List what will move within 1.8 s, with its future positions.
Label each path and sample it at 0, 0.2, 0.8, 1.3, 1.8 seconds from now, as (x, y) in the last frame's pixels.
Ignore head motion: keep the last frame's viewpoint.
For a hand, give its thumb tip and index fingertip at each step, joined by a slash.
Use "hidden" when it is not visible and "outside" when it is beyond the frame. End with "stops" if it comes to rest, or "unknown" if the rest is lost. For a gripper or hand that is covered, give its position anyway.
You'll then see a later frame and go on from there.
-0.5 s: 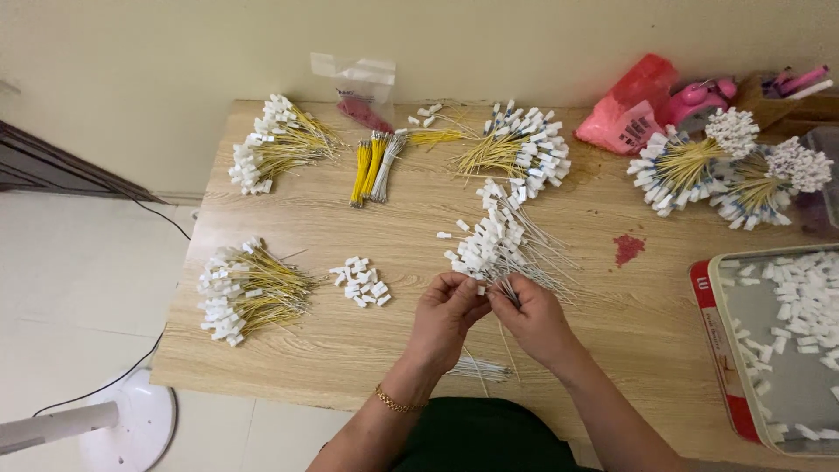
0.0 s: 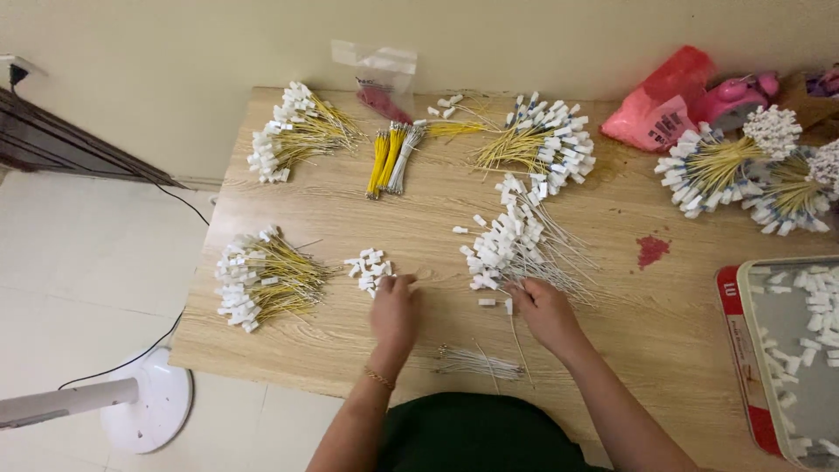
small bunch of white wires: (514, 285) (514, 282) (529, 278) (527, 291) (523, 299)
left hand: (415, 291)/(412, 279) (401, 301)/(396, 290) (449, 283)/(449, 279) (469, 285)/(482, 278) (470, 281)/(489, 289)
right hand: (511, 289)/(520, 300) (520, 287)/(515, 283) (518, 287)/(510, 284) (513, 300)/(513, 293) (514, 305)/(516, 298)

